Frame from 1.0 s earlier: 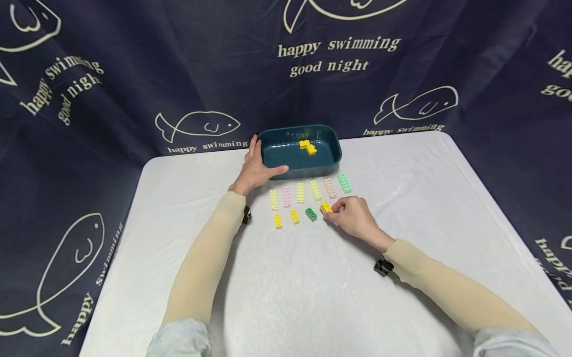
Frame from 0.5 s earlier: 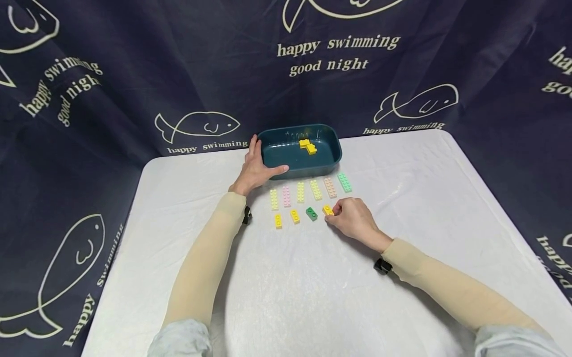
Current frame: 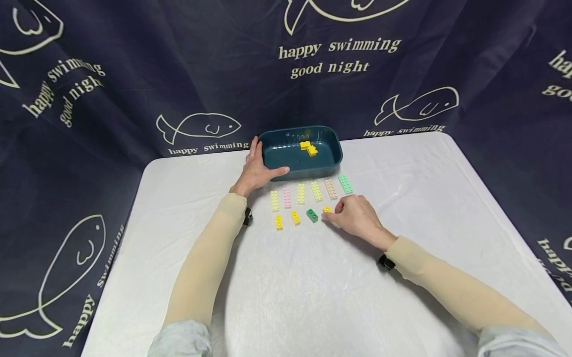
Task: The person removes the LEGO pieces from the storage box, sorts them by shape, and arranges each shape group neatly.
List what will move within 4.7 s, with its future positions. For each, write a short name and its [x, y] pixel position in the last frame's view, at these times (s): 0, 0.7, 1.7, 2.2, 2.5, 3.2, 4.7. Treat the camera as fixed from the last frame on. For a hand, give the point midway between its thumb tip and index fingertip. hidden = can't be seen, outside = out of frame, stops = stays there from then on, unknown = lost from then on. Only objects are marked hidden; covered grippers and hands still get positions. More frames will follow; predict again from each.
right hand: [337, 215] [325, 147] [316, 154] [315, 156] [315, 158] [311, 152] [325, 159]

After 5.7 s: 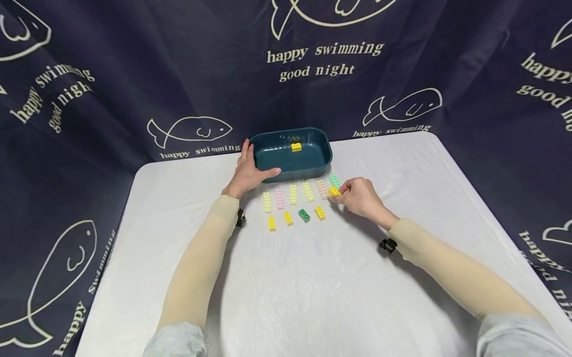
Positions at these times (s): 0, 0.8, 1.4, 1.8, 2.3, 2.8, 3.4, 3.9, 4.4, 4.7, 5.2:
yellow LEGO brick: [334, 192] [335, 205] stops
right hand: [341, 199] [343, 213] [342, 205] [332, 165] [312, 147] [302, 147] [299, 152] [301, 155] [302, 153] stops

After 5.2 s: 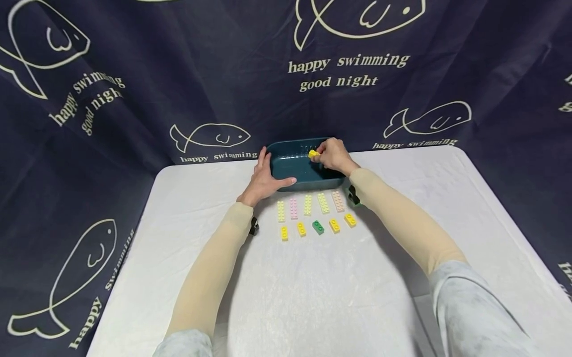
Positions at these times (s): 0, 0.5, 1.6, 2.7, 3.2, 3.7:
yellow LEGO brick: [314, 155] [315, 155] [327, 159] [363, 194] [367, 212] [365, 215]
right hand: [320, 158] [321, 157] [334, 163] [369, 200] [374, 220] [373, 223]

